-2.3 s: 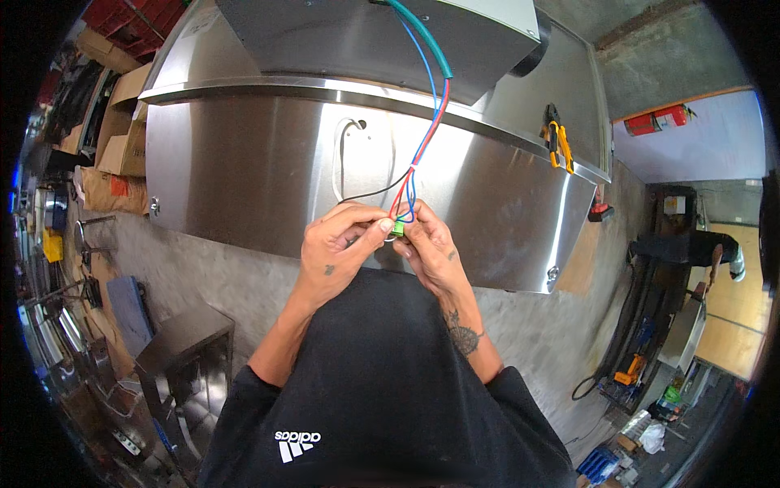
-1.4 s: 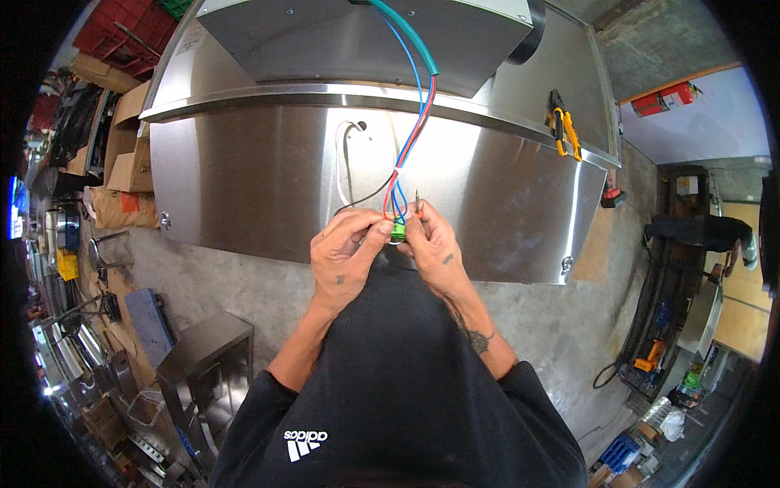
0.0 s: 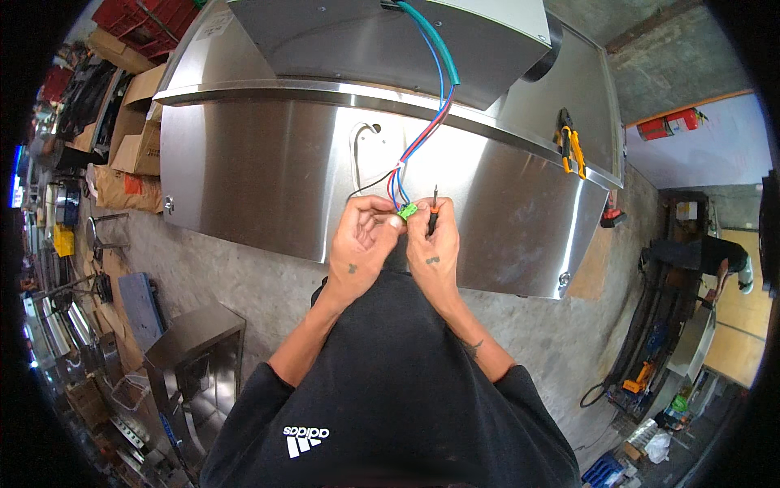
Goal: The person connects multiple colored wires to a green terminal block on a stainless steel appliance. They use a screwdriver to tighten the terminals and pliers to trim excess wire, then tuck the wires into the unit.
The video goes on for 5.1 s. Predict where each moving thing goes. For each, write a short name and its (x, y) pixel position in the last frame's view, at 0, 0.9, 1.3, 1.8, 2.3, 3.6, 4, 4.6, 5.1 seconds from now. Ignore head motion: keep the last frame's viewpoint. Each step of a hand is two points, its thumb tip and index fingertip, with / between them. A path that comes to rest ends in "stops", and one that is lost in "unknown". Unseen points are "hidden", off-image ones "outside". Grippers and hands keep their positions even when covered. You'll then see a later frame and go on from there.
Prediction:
green terminal block: (407, 211) (390, 207) (392, 209) (394, 211) (396, 211) stops
small black and orange screwdriver: (433, 216) (418, 223) (416, 226) (410, 220) (410, 219) (417, 226) (420, 228) (413, 223) (414, 222)
bundle of red, blue and black wires: (401, 165) (402, 158) (414, 158) (433, 161) stops
right hand: (418, 206)/(418, 210) (415, 230)/(413, 212) (410, 233)/(411, 218) (415, 234)/(414, 221) (415, 231)/(414, 220) (418, 232)/(428, 231) (417, 232)/(431, 235) stops

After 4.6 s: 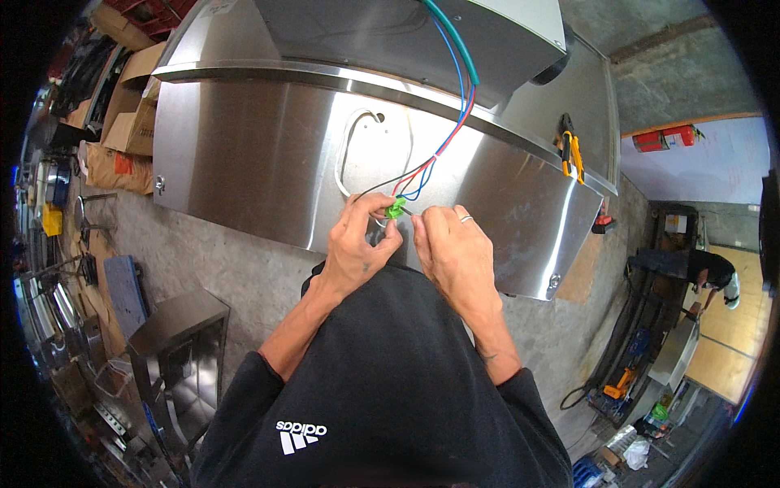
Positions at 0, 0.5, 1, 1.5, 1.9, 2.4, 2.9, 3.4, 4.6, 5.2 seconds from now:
green terminal block: (396, 209) (398, 207) (397, 207) (395, 207) (392, 209) (394, 212) (391, 212) (390, 221) (387, 224) (395, 221)
small black and orange screwdriver: (412, 215) (412, 214) (410, 216) (409, 216) (409, 214) (404, 214) (411, 225) (402, 223) (410, 232) (414, 224)
bundle of red, blue and black wires: (435, 156) (436, 156) (438, 156) (438, 156) (434, 156) (433, 158) (428, 160) (427, 160) (414, 162) (419, 162)
left hand: (392, 224)/(390, 198) (393, 222)/(391, 197) (392, 222)/(393, 197) (391, 223)/(393, 199) (389, 222)/(393, 200) (388, 222)/(394, 204) (386, 227)/(391, 205) (389, 230)/(393, 211) (367, 182)/(368, 179) (376, 196)/(380, 194)
right hand: (416, 225)/(430, 227) (419, 226)/(433, 231) (415, 227)/(426, 226) (411, 229)/(421, 222) (411, 214)/(412, 235) (403, 224)/(415, 224) (405, 226)/(412, 230) (404, 219)/(397, 239) (391, 225)/(387, 235) (398, 220)/(391, 222)

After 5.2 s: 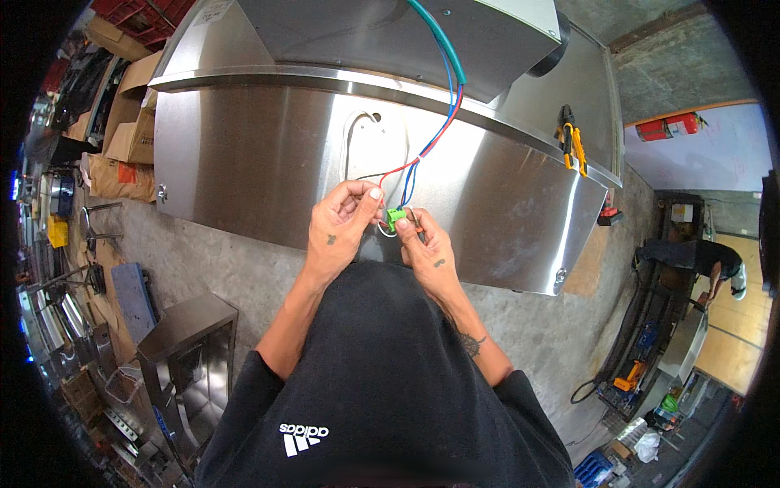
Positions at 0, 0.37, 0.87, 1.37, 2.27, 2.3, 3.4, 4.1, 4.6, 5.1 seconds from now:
green terminal block: (396, 218) (395, 219) (405, 212) (411, 209) (408, 218) (408, 218) (402, 213) stops
small black and orange screwdriver: (416, 221) (418, 227) (432, 226) (433, 231) (420, 229) (420, 229) (421, 221) (421, 219) (420, 219) (428, 220)
bundle of red, blue and black wires: (418, 159) (407, 157) (422, 159) (432, 157) (440, 171) (440, 172) (433, 172) stops
left hand: (376, 194)/(380, 191) (371, 195)/(379, 195) (402, 224)/(407, 203) (408, 219)/(414, 195) (408, 231)/(412, 204) (408, 230)/(413, 202) (404, 226)/(405, 198) stops
right hand: (399, 217)/(393, 219) (399, 221)/(392, 221) (417, 214)/(415, 218) (427, 232)/(429, 221) (424, 240)/(427, 233) (424, 240)/(428, 231) (433, 225)/(436, 222) (426, 229)/(433, 223) (429, 227)/(434, 220) (428, 223)/(432, 216)

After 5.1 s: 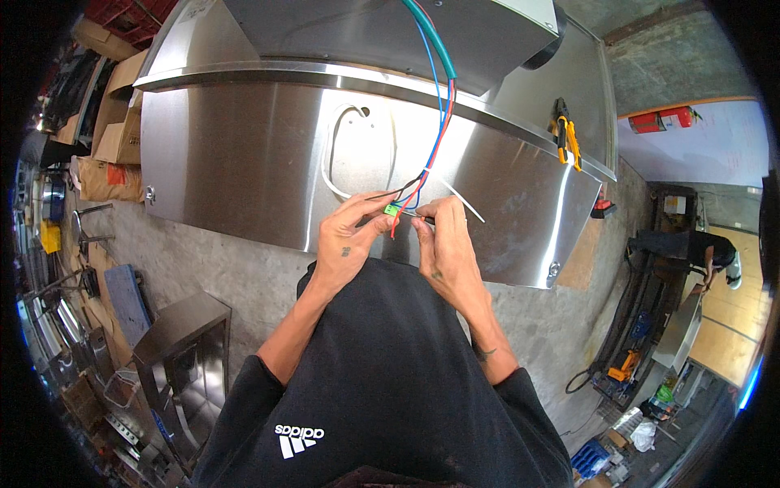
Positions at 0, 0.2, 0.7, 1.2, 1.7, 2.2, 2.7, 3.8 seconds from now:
small black and orange screwdriver: (419, 217) (411, 216) (412, 216) (420, 221) (411, 219) (419, 224) (422, 230) (423, 239)
bundle of red, blue and black wires: (425, 171) (428, 172) (426, 172) (425, 171) (413, 166) (414, 168) (411, 166) (405, 165)
left hand: (392, 221)/(393, 194) (392, 220)/(393, 193) (392, 221)/(392, 196) (391, 221)/(392, 195) (378, 218)/(377, 202) (381, 227)/(374, 199) (380, 224)/(382, 206) (377, 214)/(376, 198)
right hand: (419, 220)/(423, 213) (418, 224)/(422, 216) (418, 224)/(424, 217) (419, 221)/(424, 214) (390, 213)/(381, 209) (397, 214)/(389, 213) (397, 218)/(390, 217) (396, 225)/(385, 226)

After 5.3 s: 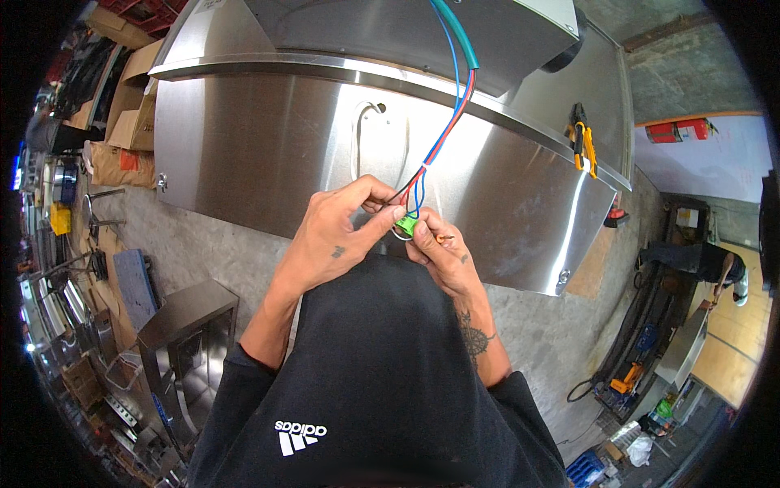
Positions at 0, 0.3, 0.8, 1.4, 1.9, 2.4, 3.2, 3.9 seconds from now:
green terminal block: (406, 224) (408, 222) (413, 216) (418, 216) (418, 217) (423, 216) (412, 204) (402, 205)
bundle of red, blue and black wires: (425, 165) (425, 166) (430, 167) (417, 169) (421, 165) (426, 159) (370, 137) (359, 142)
left hand: (399, 213)/(396, 203) (399, 214)/(394, 204) (399, 214)/(394, 199) (399, 214)/(397, 198) (399, 210)/(398, 192) (396, 205)/(395, 188) (375, 186)/(371, 165) (371, 187)/(367, 170)
right hand: (418, 222)/(398, 224) (420, 220)/(399, 223) (427, 213)/(401, 218) (426, 216)/(405, 220) (424, 212)/(402, 220) (421, 209)/(401, 217) (403, 198)/(388, 201) (402, 200)/(389, 203)

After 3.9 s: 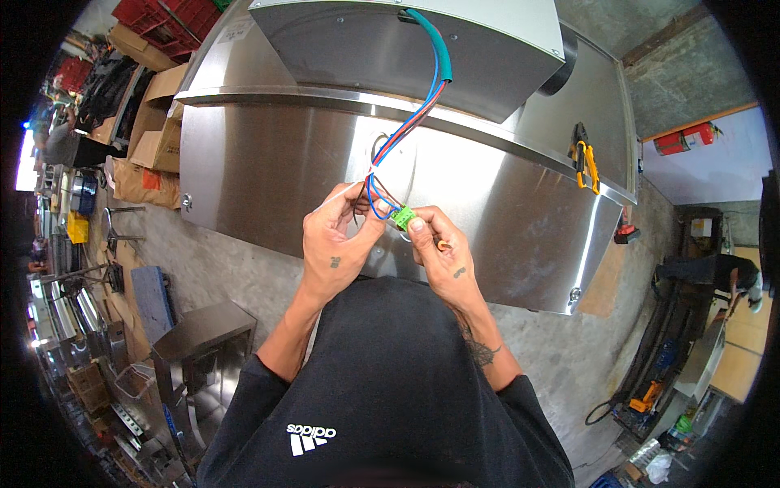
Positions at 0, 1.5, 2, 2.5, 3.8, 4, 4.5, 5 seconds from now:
green terminal block: (402, 217) (394, 230) (411, 228) (423, 215) stops
small black and orange screwdriver: (442, 245) (453, 252) (448, 251) (472, 234) hidden hidden hidden hidden
yellow and black pliers: (584, 155) (584, 155) (584, 155) (584, 155) (472, 255) (444, 268) (434, 267) (433, 267)
bundle of red, blue and black wires: (372, 170) (405, 183) (404, 182) (417, 192) (438, 173) (434, 171) stops
left hand: (383, 210)/(380, 194) (403, 225)/(397, 206) (400, 221)/(394, 205) (370, 228)/(366, 218) (415, 218)/(418, 210) (411, 215)/(414, 206) (401, 210)/(406, 206) (401, 210)/(405, 202)
right hand: (411, 222)/(401, 225) (428, 229)/(425, 228) (421, 227)/(413, 230) (461, 216)/(461, 202) (470, 267)/(456, 256) (443, 285)/(433, 274) (442, 284)/(421, 265) (439, 284)/(420, 266)

